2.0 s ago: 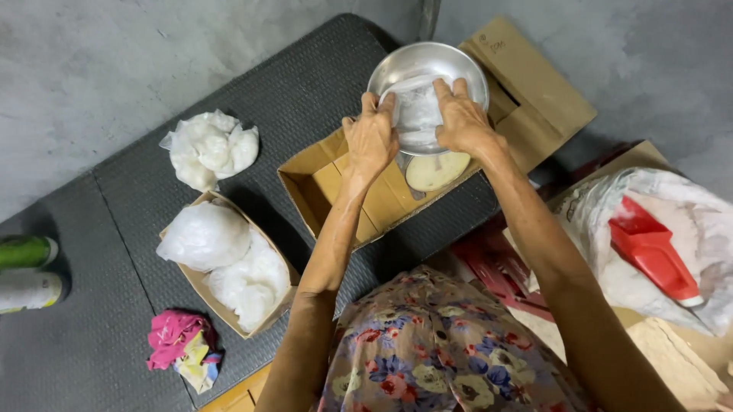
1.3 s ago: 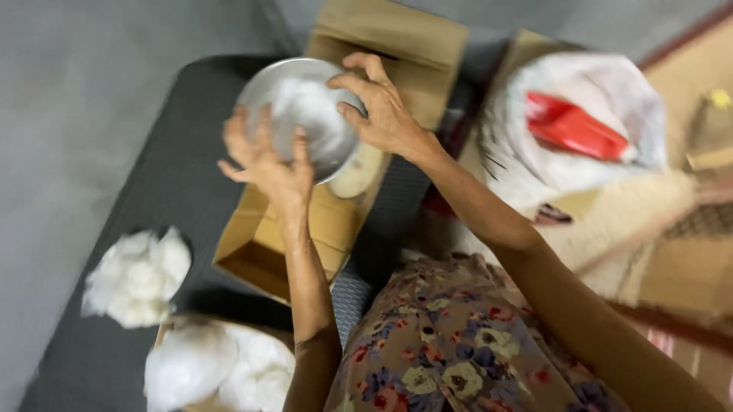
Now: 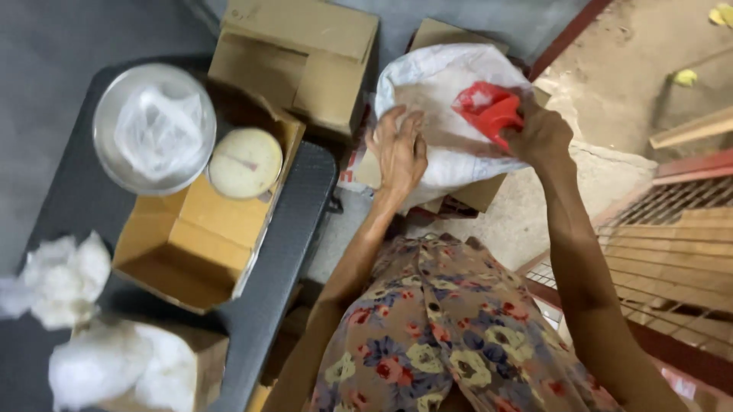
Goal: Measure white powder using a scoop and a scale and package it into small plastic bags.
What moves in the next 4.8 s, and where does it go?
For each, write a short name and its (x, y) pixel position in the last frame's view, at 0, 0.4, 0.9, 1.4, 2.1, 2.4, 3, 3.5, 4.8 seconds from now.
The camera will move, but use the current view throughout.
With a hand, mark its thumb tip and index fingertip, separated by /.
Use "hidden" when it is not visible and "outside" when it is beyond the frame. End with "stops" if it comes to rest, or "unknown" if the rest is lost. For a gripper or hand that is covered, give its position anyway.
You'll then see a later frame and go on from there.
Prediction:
red plastic scoop: (496, 113) (492, 126) (472, 120) (445, 109) (476, 98) (474, 91) (443, 126) (441, 125) (480, 97)
white woven sack of powder: (452, 117) (440, 123) (432, 125) (434, 129) (450, 129) (454, 127) (458, 127) (463, 126) (478, 99)
left hand: (418, 141)/(418, 114) (434, 73)/(434, 45) (437, 75)/(435, 64) (435, 69)/(434, 56) (397, 101)/(381, 97) (403, 95)/(390, 91) (402, 109)/(386, 125) (408, 107)/(402, 115) (414, 93)/(388, 92)
right hand: (500, 134)/(514, 105) (499, 142)/(512, 134) (471, 138)/(488, 117) (448, 121)/(460, 114) (479, 112)/(477, 105) (472, 104)/(469, 102) (453, 139)/(457, 125) (448, 132)/(456, 119) (492, 106)/(501, 99)

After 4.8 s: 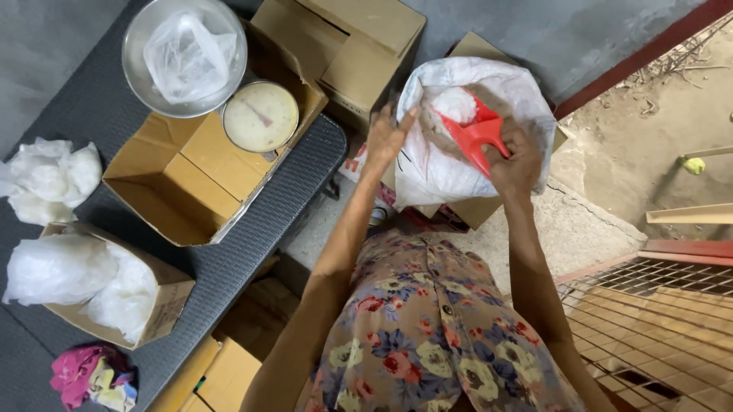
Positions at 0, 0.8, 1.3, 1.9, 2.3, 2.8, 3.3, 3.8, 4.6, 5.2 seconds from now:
red plastic scoop: (476, 133) (485, 122) (462, 117) (318, 119) (193, 123) (138, 119) (99, 99) (70, 107) (84, 105) (108, 98)
small clear plastic bag: (188, 57) (188, 57) (188, 57) (188, 57) (210, 78) (213, 87) (208, 91) (202, 101) (192, 96) (190, 94)
white woven sack of powder: (472, 133) (467, 124) (430, 130) (404, 170) stops
left hand: (417, 110)/(394, 102) (418, 135)/(407, 111) (389, 151)/(375, 144) (226, 161)/(206, 131) (96, 114)/(60, 94) (84, 102)/(82, 93) (90, 99)/(92, 95) (82, 98)/(86, 93) (81, 94)/(90, 89) (88, 92)/(96, 87)
right hand: (485, 144)/(495, 140) (495, 135)/(511, 125) (479, 139)/(492, 135) (344, 140)/(356, 136) (215, 134)/(222, 123) (164, 125)/(164, 110) (103, 87)/(88, 81) (80, 95)/(63, 94) (91, 91)/(79, 90) (121, 88)/(99, 78)

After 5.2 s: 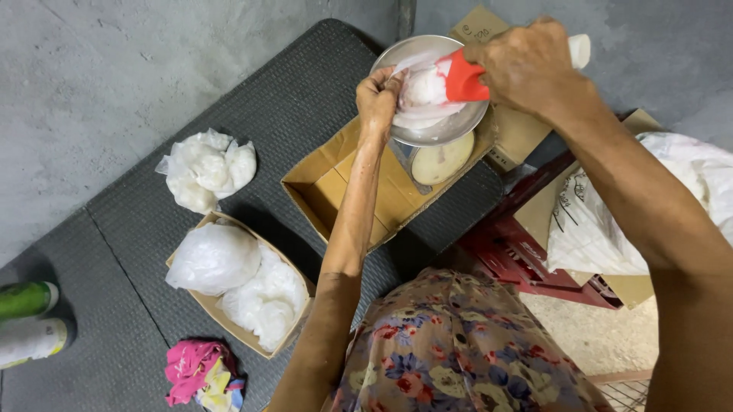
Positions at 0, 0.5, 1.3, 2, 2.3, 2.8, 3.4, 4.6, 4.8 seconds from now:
red plastic scoop: (463, 78) (476, 69) outside (713, 194) (701, 194) (706, 194) (707, 217) outside outside
small clear plastic bag: (423, 94) (418, 88) (392, 82) stops
white woven sack of powder: (644, 206) (644, 206) (644, 206) (725, 205) (708, 213) (716, 214) outside outside (732, 201)
left hand: (399, 73)/(404, 69) (397, 66)/(397, 58) (616, 146)/(613, 116) (662, 181)/(640, 152) (663, 167)/(645, 150) (660, 176)/(651, 160) (690, 185)/(682, 172) (709, 189)/(699, 171) (639, 155)/(627, 149)
right hand: (485, 71)/(467, 58) (498, 74)/(500, 58) outside (720, 206)/outside (716, 199)/(726, 188) (717, 206)/outside (718, 227)/(731, 215) outside outside

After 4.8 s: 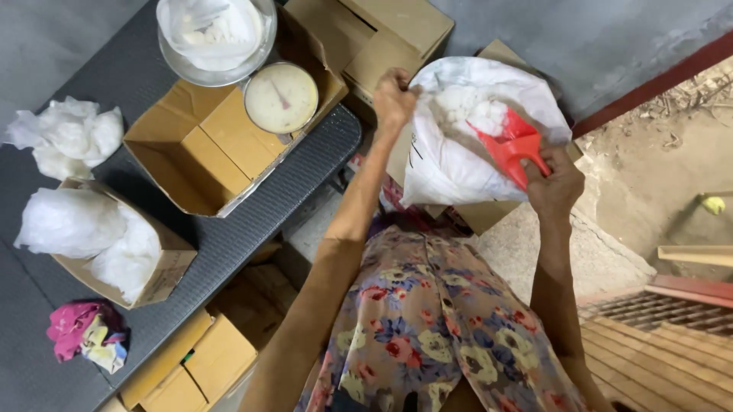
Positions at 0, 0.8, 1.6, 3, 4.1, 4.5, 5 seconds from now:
red plastic scoop: (512, 142) (453, 114) (193, 48) (140, 27) (141, 5) (167, 8) (412, 130)
small clear plastic bag: (213, 31) (213, 31) (238, 41) (230, 54) (207, 37) (192, 24) (192, 24)
white woven sack of powder: (481, 130) (408, 154) stops
left hand: (424, 90)/(415, 85) (371, 133)/(365, 93) (127, 23)/(117, 10) (126, 17)/(136, 10) (99, 21)/(96, 3) (75, 21)/outside (184, 61)/(174, 40)
right hand: (525, 162)/(539, 159) (471, 138)/(484, 135) (212, 57)/(218, 34) (158, 20)/outside (168, 12)/outside (204, 23)/(205, 6) (431, 159)/(437, 163)

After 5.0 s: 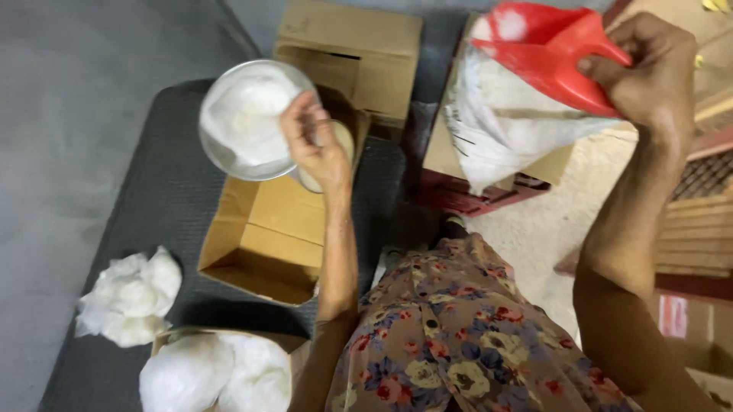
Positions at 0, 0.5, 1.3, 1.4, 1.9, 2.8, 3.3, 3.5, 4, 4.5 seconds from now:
red plastic scoop: (552, 55) (571, 96) (567, 40) (580, 32) (577, 42) (398, 82) (231, 150) (191, 169) (141, 185) (185, 145)
small clear plastic bag: (250, 117) (250, 117) (250, 117) (250, 117) (250, 117) (250, 117) (263, 123) (262, 124) (262, 122) (258, 117)
white woven sack of powder: (518, 109) (518, 109) (542, 54) (544, 50) (539, 57) (491, 115) stops
left hand: (316, 111)/(303, 97) (456, 125)/(447, 110) (484, 101)/(464, 94) (486, 98)/(465, 91) (482, 92)/(458, 88) (320, 172)/(296, 160) (218, 139)/(212, 138) (204, 130)/(214, 125) (189, 117)/(193, 109) (183, 121)/(190, 116)
right hand: (589, 69)/(604, 66) (576, 102)/(585, 87) (549, 56)/(549, 41) (562, 54)/(558, 38) (579, 57)/(590, 41) (439, 50)/(453, 37) (304, 103)/(305, 83) (272, 117)/(262, 102) (236, 124)/(221, 111) (259, 102)/(270, 91)

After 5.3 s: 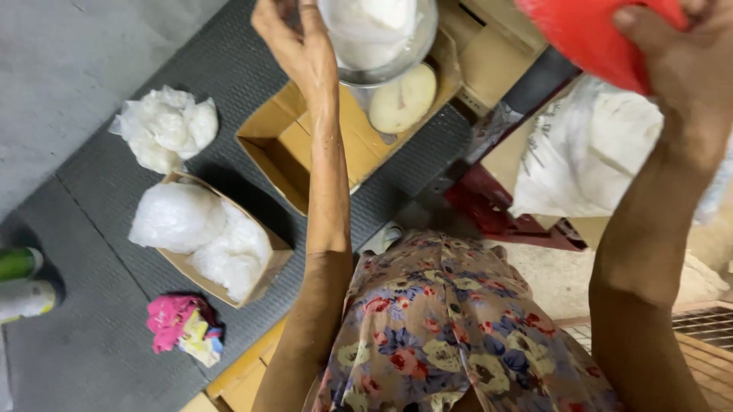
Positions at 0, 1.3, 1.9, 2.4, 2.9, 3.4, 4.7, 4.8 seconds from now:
red plastic scoop: (601, 37) outside (669, 160) (669, 160) (669, 160) hidden hidden hidden
small clear plastic bag: (369, 29) (369, 29) (369, 29) (383, 19) (388, 31) outside (391, 2) (386, 33)
left hand: (307, 2)/outside (657, 99)/(652, 84) (523, 109)/(516, 91) (355, 40)/(330, 29) (346, 3)/(350, 6) outside outside outside
right hand: (635, 39)/(652, 22) (696, 108)/(656, 96) (621, 80)/(618, 61) (467, 21)/outside outside outside (387, 60)/(365, 12) (378, 48)/(354, 5)

